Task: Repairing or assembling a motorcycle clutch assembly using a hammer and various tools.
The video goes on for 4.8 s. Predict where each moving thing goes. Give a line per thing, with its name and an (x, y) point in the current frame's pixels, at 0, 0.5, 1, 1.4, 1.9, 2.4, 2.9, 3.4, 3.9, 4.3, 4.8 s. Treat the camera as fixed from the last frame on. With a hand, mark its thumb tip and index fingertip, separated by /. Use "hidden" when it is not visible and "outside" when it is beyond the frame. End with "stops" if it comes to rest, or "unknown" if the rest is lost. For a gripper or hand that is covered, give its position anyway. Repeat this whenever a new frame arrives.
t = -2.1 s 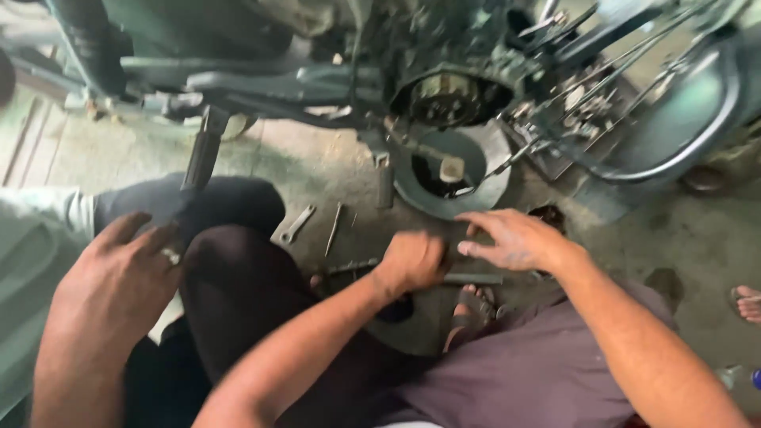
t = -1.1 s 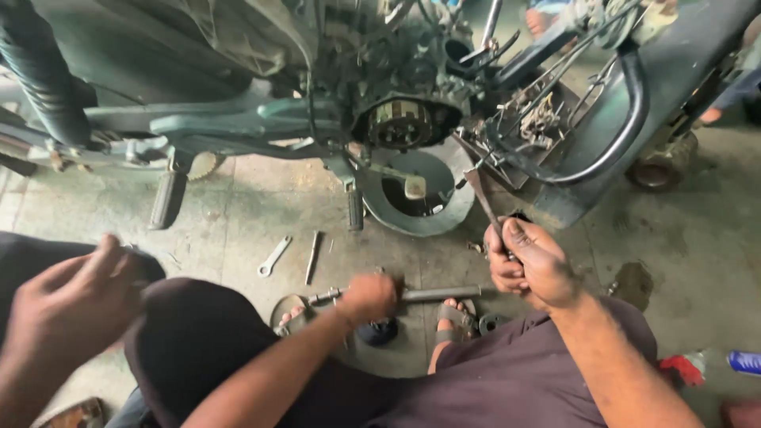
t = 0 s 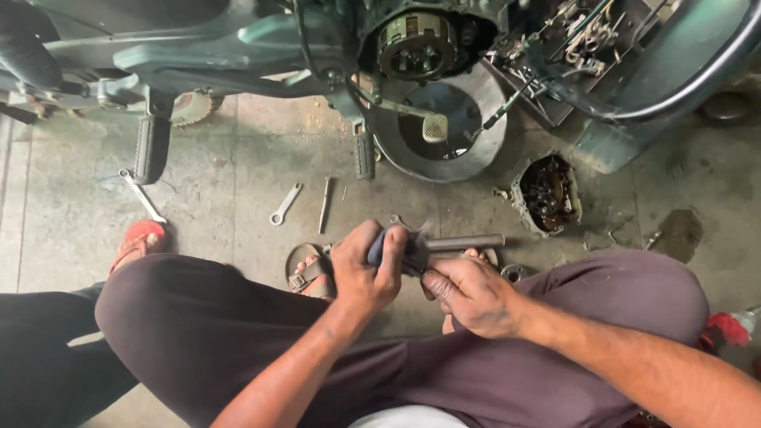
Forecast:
flat steel chisel: (416, 259) (422, 238) (425, 228) (426, 223) (419, 238) stops
dark blue rag: (392, 247) (214, 221) (410, 289) (426, 301) (409, 307) (393, 314) stops
T-handle socket wrench: (340, 262) (340, 262) (340, 262) (340, 262) (340, 262) (351, 245) (363, 278) (362, 200) (431, 146) (428, 113) (419, 114)
left hand: (401, 229)/(381, 249) (228, 210)/(233, 208) (425, 294)/(404, 274) (419, 310)/(426, 295) (413, 297)/(418, 290) (395, 252)/(393, 248) (371, 269)/(371, 264) (384, 189)/(379, 189) (444, 174)/(409, 133) (434, 198)/(416, 146) (428, 215)/(422, 172)
right hand: (428, 275)/(436, 296) (456, 266)/(457, 267) (448, 246)/(438, 234) (439, 230)/(435, 214) (568, 190)/(569, 174) (553, 225)/(546, 192) (498, 248)/(499, 219) (432, 298)/(436, 257) (427, 121)/(411, 126) (424, 104)/(421, 124) (420, 103)/(410, 111)

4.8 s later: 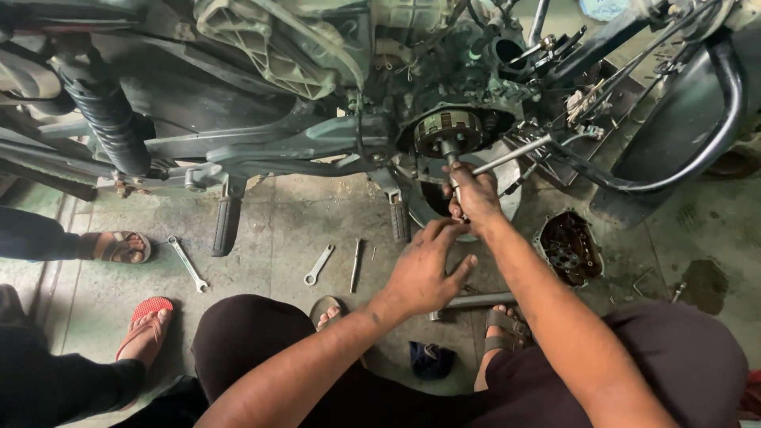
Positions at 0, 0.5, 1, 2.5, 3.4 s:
T-handle socket wrench: (459, 177) (457, 182) (451, 180) (448, 187) (394, 317)
left hand: (472, 263)/(464, 226) (470, 275)/(465, 243) (470, 269)/(468, 241) (463, 253)/(457, 240) (476, 368)/(497, 341)
right hand: (456, 166)/(446, 172) (448, 166)/(440, 173) (453, 166)/(437, 167) (458, 176)/(438, 193) (397, 318)/(404, 313)

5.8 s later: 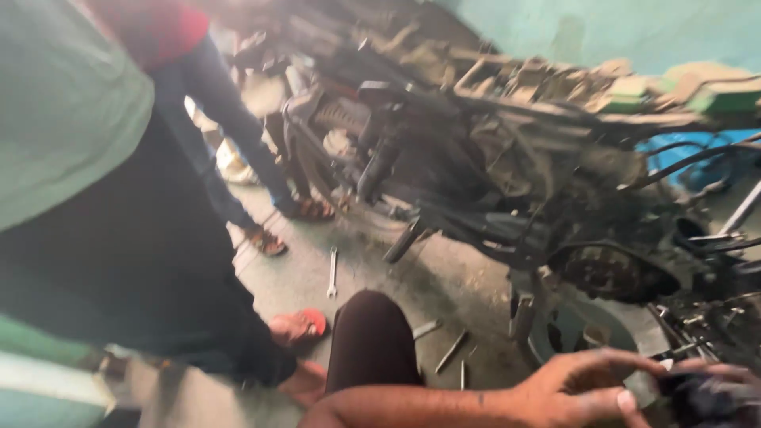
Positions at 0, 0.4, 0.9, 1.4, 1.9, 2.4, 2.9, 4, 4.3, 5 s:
dark blue rag: (702, 398) (665, 427) (620, 279) (560, 305) (510, 326) (589, 312) outside outside outside outside
right hand: (686, 381)/(701, 365) (691, 385)/(670, 399) (632, 302)/(647, 276) (586, 407)/(571, 364) (505, 340)/(515, 309) (581, 336)/(591, 314) outside/(604, 415) outside outside/(555, 425) outside

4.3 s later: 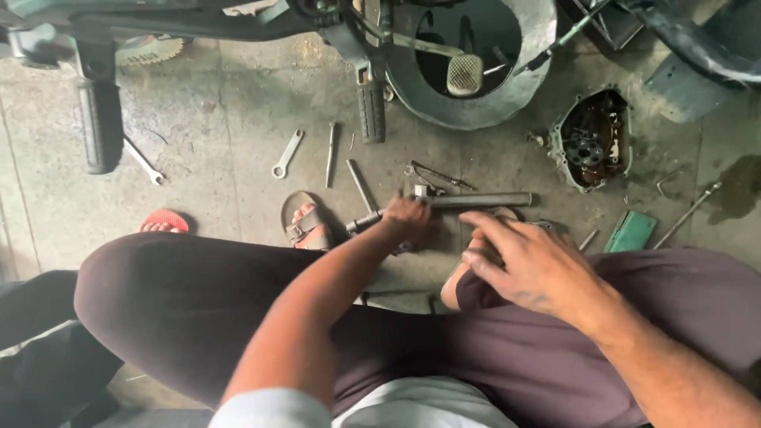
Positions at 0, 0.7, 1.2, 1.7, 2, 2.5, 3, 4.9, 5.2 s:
flat steel chisel: (442, 176) hidden hidden hidden (416, 194) (505, 100) outside hidden hidden
left hand: (431, 224)/(423, 214) (470, 189)/(473, 174) (468, 247)/(472, 236) (414, 198)/(409, 192) (417, 197)/(414, 188) (507, 127)/(533, 93) (491, 58)/(491, 15) outside outside
right hand: (469, 261)/(462, 212) (468, 282)/(457, 243) (448, 336)/(423, 285) (452, 314)/(435, 263) (450, 281)/(450, 257) (539, 124)/(564, 90) (481, 56)/(503, 26) unknown

